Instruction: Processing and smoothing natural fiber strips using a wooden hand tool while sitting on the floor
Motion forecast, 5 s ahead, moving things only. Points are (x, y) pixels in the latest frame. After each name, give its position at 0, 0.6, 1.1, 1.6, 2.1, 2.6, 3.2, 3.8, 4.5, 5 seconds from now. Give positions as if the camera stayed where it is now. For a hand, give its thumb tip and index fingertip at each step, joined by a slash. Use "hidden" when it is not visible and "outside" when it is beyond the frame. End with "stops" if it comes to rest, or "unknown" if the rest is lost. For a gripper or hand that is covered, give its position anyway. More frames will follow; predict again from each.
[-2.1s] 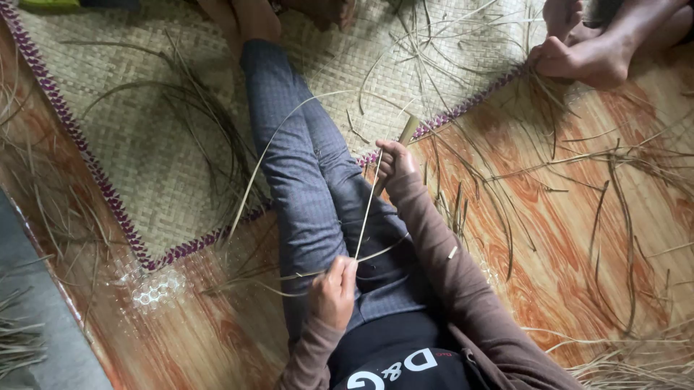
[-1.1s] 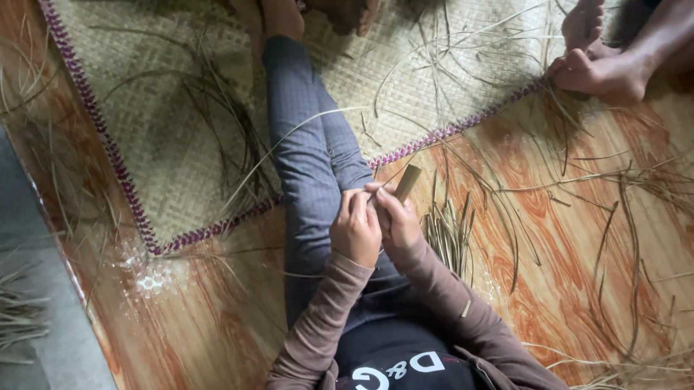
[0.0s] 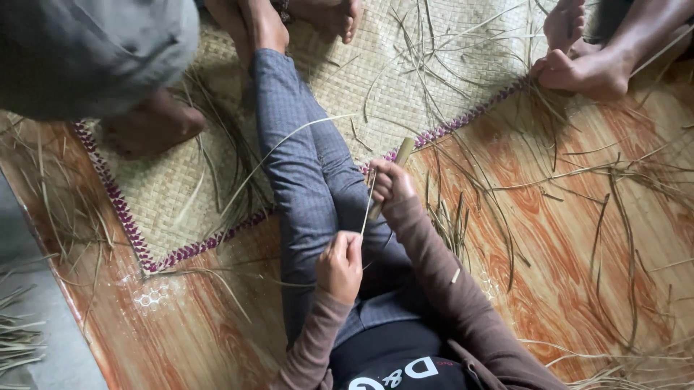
flat wooden scraping tool: (391, 178) (417, 138) (343, 230) (360, 200) (382, 171) (347, 204) (354, 201) (391, 168) (378, 225) (372, 179)
long pale fiber strip: (368, 208) (346, 227) (335, 242) (352, 236) (330, 242) (340, 233) (351, 232) (363, 221) (355, 221) (366, 225)
left hand: (359, 239)/(358, 242) (331, 266)/(330, 266) (339, 241)/(341, 244) (346, 246)/(344, 255) (284, 293)/(286, 301) (339, 238)/(337, 238) (348, 235)/(344, 244) (340, 257)/(337, 266) (354, 223)/(353, 224) (361, 244)/(360, 253)
right hand: (380, 166)/(372, 163) (407, 119)/(409, 136) (330, 225)/(340, 222) (344, 194)/(358, 201) (375, 164)/(366, 157) (329, 205)/(351, 217) (338, 197)/(358, 209) (373, 155)/(390, 180) (370, 230)/(360, 213) (361, 167)/(367, 175)

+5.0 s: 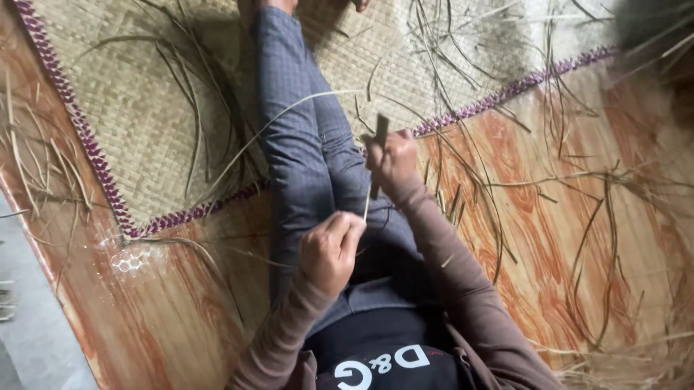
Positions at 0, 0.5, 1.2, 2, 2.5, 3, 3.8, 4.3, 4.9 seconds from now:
flat wooden scraping tool: (377, 155) (425, 138) (370, 183) (379, 217) (399, 225) (378, 174) (382, 181) (420, 208) (385, 168)
long pale fiber strip: (368, 202) (352, 256) (365, 184) (368, 187) (374, 187) (367, 173) (369, 191) (363, 179) (372, 196)
left hand: (364, 221)/(362, 229) (321, 303)/(330, 304) (362, 188)/(362, 185) (358, 145)/(357, 148) (360, 153)/(355, 154) (362, 184)/(358, 183) (369, 196)/(366, 197) (349, 192)/(348, 195) (365, 205)/(362, 212)
right hand: (367, 140)/(372, 150) (418, 115)/(414, 131) (369, 182)/(370, 198) (376, 218)/(375, 236) (382, 238)/(378, 231) (367, 178)/(370, 177) (369, 180)/(369, 184) (401, 203)/(388, 177) (375, 152)/(380, 159)

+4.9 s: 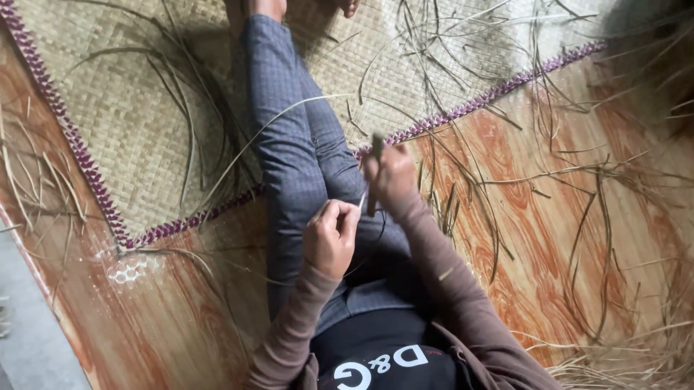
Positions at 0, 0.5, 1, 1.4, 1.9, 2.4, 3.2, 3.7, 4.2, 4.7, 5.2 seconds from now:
flat wooden scraping tool: (374, 172) (417, 153) (351, 185) (353, 219) (376, 187) (390, 177) (422, 167) (382, 203) (413, 169) (428, 170) (418, 185)
long pale fiber strip: (362, 202) (325, 224) (337, 188) (331, 187) (339, 173) (354, 192) (352, 191) (338, 202) (342, 202) (314, 190) (356, 193)
left hand: (355, 211)/(353, 217) (298, 259)/(301, 262) (335, 190)/(334, 194) (310, 148)/(307, 153) (323, 160)/(318, 169) (331, 223)/(333, 225) (295, 239)/(298, 242) (321, 222)/(321, 223) (299, 227)/(299, 232) (279, 222)/(280, 222) (321, 197)/(318, 201)
right hand: (364, 157)/(369, 164) (411, 130)/(405, 148) (352, 184)/(353, 203) (343, 222)/(347, 231) (355, 195)/(349, 193) (381, 154)/(372, 157) (424, 138)/(412, 140) (364, 196)/(355, 184) (395, 175)/(391, 175) (408, 162)/(405, 166) (398, 189)/(398, 194)

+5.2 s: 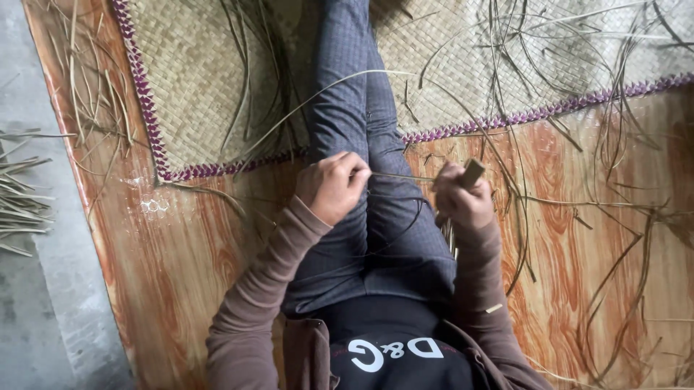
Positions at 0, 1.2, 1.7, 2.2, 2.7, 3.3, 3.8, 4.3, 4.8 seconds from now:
flat wooden scraping tool: (464, 184) (426, 173) (556, 151) (449, 160) (505, 139) (442, 181) (408, 137) (454, 121) (391, 155)
long pale fiber strip: (399, 177) (392, 169) (380, 156) (393, 163) (374, 163) (385, 161) (389, 189) (338, 200) (376, 190)
left hand: (366, 172)/(361, 176) (375, 169)/(372, 170) (319, 166)/(316, 167) (374, 172)/(371, 171) (340, 174)/(338, 175) (367, 177)/(363, 179) (386, 203)/(376, 211) (239, 269)/(241, 270) (373, 200)/(374, 196)
right hand: (442, 183)/(441, 188) (403, 164)/(407, 168) (536, 133)/(534, 143) (427, 158)/(425, 169) (482, 130)/(475, 135) (429, 170)/(410, 165) (396, 138)/(404, 152) (446, 112)/(447, 126) (379, 163)/(392, 183)

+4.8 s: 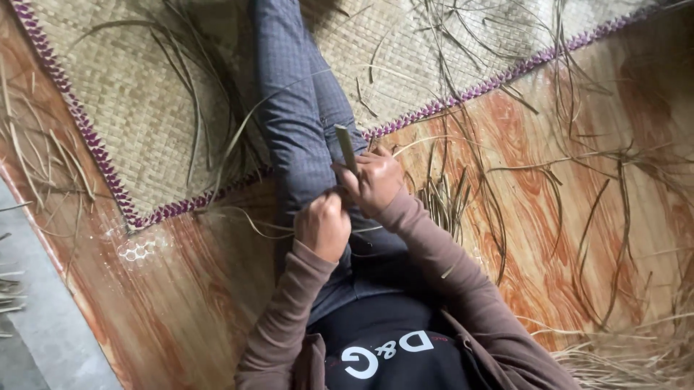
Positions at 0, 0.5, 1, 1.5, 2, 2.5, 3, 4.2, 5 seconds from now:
flat wooden scraping tool: (349, 158) (379, 139) (402, 132) (344, 166) (381, 143) (413, 129) (424, 185) (371, 151) (365, 171)
long pale fiber strip: (343, 195) (355, 203) (286, 189) (341, 203) (350, 223) (308, 254) (362, 190) (333, 148) (358, 188)
left hand: (343, 205)/(344, 201) (344, 237)/(333, 260) (148, 265)/(148, 266) (341, 212)/(341, 211) (336, 274)/(318, 291) (283, 314)/(281, 293) (318, 204)/(321, 209) (329, 178)/(321, 184) (349, 198)/(354, 193)
right hand: (339, 169)/(358, 185) (363, 136)/(379, 157) (389, 124)/(398, 149) (333, 177)/(348, 189) (365, 137)/(378, 163) (404, 129)/(398, 124) (417, 176)/(416, 187) (375, 167)/(370, 146) (363, 180)/(363, 185)

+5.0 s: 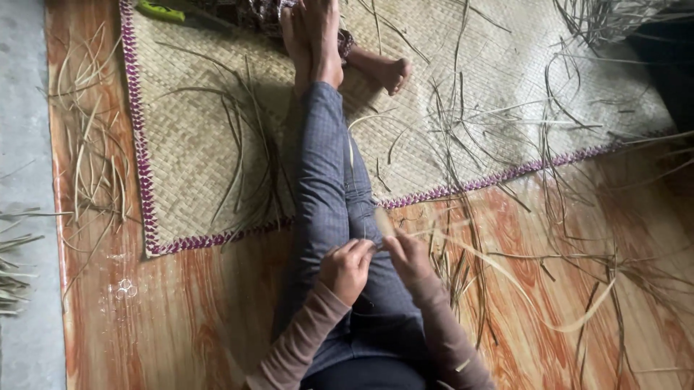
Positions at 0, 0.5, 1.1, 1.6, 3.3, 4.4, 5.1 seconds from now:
flat wooden scraping tool: (387, 231) (393, 256) (388, 252) (477, 247) (422, 265) (491, 265) (425, 265)
long pale fiber strip: (380, 245) (368, 230) (372, 260) (358, 245) (398, 256) (406, 248) (391, 261)
left hand: (371, 252)/(375, 247) (366, 242)/(373, 252) (362, 259)/(359, 269) (262, 239)/(263, 244) (398, 252)/(395, 254) (360, 229)/(359, 236) (366, 241)/(368, 238)
right hand: (384, 238)/(384, 243) (390, 259)/(389, 270) (395, 252)/(392, 273) (474, 245)/(474, 265) (405, 267)/(407, 263) (472, 266)/(476, 272) (410, 273)/(403, 277)

